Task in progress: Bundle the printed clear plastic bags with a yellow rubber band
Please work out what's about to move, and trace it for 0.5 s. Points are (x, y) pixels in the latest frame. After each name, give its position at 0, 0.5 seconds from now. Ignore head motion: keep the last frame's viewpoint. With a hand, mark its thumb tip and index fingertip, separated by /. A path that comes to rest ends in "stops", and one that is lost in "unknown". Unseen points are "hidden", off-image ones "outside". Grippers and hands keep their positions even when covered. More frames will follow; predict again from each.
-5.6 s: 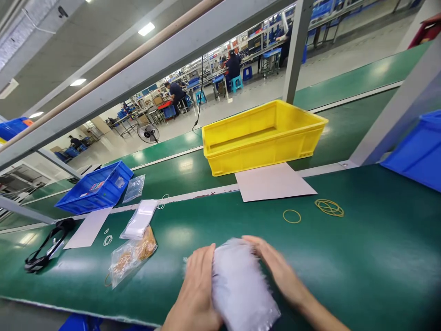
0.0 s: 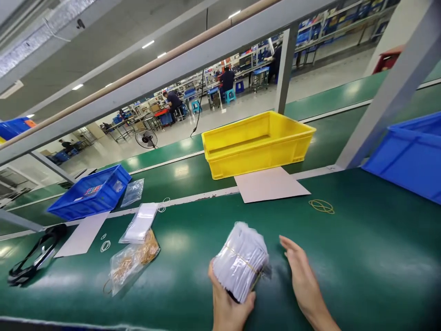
stack of printed clear plastic bags: (241, 262) (222, 266)
yellow rubber band: (236, 257) (226, 263)
left hand: (248, 293)/(214, 261) (209, 287)/(212, 259)
right hand: (284, 257)/(276, 244) (241, 284)/(246, 247)

